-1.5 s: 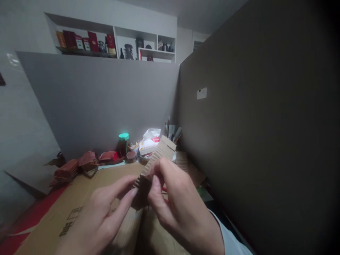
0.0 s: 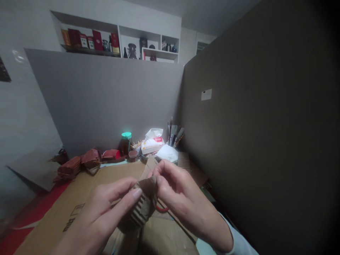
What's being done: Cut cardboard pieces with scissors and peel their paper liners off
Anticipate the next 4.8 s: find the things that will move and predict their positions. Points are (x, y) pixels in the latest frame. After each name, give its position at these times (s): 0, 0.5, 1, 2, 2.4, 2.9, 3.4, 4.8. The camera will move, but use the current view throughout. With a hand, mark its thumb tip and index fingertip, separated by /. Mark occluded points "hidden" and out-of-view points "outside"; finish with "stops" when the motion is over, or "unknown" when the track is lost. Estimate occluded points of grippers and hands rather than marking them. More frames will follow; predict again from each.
corrugated cardboard strip: (141, 197) (148, 190) (138, 176) (128, 169) (127, 168) (125, 161) (129, 169) (129, 169)
brown paper liner scrap: (149, 186) (176, 171) hidden hidden hidden hidden hidden hidden
left hand: (145, 187)/(142, 207) (139, 189)/(147, 186) (131, 171)/(137, 173) (131, 175)/(124, 157) (137, 182)/(121, 163) (137, 189)/(122, 168) (137, 184)/(124, 165) (133, 186)/(118, 167)
right hand: (153, 178)/(156, 187) (181, 158)/(176, 173) (194, 251)/outside (150, 186)/(140, 174) (147, 181)/(142, 170) (149, 174)/(142, 171) (157, 179)/(145, 184) (154, 182)/(143, 185)

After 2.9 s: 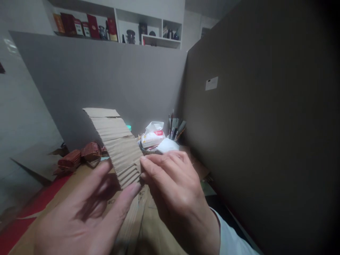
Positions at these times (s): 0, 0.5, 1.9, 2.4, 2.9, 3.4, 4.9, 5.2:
corrugated cardboard strip: (121, 154) (125, 162) (126, 163) (136, 166) (137, 172) (137, 173) (127, 202) (118, 208)
left hand: (135, 184)/(119, 162) (135, 179)/(120, 159) (131, 180)/(114, 160) (131, 178)/(120, 158) (123, 172)/(121, 158) (121, 166)/(121, 157) (131, 180)/(130, 162) (126, 181)/(127, 159)
right hand: (148, 169)/(141, 165) (156, 174)/(144, 179) (154, 177)/(141, 180) (153, 175)/(152, 185) (157, 183)/(157, 189) (164, 177)/(170, 178) (143, 199)/(132, 206) (143, 194)/(135, 207)

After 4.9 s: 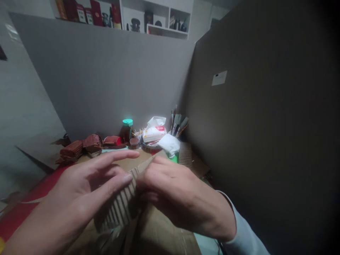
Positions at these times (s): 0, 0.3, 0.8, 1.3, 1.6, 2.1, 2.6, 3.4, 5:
corrugated cardboard strip: (127, 193) (119, 198) (121, 193) (125, 187) (125, 184) (125, 178) (133, 162) (135, 168) (135, 154)
left hand: (132, 172)/(132, 154) (127, 172)/(128, 151) (131, 166)/(135, 155) (132, 164)/(134, 151) unknown
right hand: (143, 191)/(133, 197) (144, 186)/(136, 198) (140, 183)/(137, 198) (149, 183)/(146, 198) (159, 187)/(154, 199) (140, 179)/(132, 184) (145, 170)/(139, 177) (147, 167)/(142, 176) (140, 175)/(134, 185)

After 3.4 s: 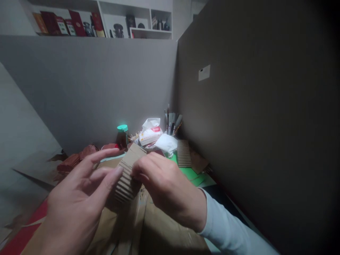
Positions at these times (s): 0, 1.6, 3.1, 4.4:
corrugated cardboard strip: (127, 174) (125, 161) (133, 156) (144, 147)
right hand: (140, 172)/(136, 182) (130, 182)/(128, 192) (142, 171)/(145, 184) (159, 137)/(160, 160)

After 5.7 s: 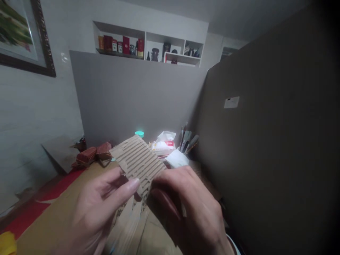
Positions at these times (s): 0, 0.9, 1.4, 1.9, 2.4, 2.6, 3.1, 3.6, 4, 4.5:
corrugated cardboard strip: (144, 176) (147, 183) (145, 183) (146, 185) (149, 188) (146, 188) (146, 184) (139, 185) (120, 183) (130, 189)
left hand: (142, 178)/(143, 159) (136, 203)/(136, 158) (143, 180)/(140, 161) (139, 194)/(139, 159) (140, 191)/(135, 162) (142, 184)/(136, 160) (153, 181)/(156, 173) (144, 175)/(139, 190) (122, 163)/(123, 153) (130, 165)/(133, 153)
right hand: (162, 190)/(153, 187) (165, 199)/(151, 219) (166, 202)/(143, 223) (168, 202)/(152, 234) (160, 209)/(151, 247) (147, 217)/outside (156, 205)/(146, 232) (144, 220)/(132, 241) (132, 254)/outside unknown

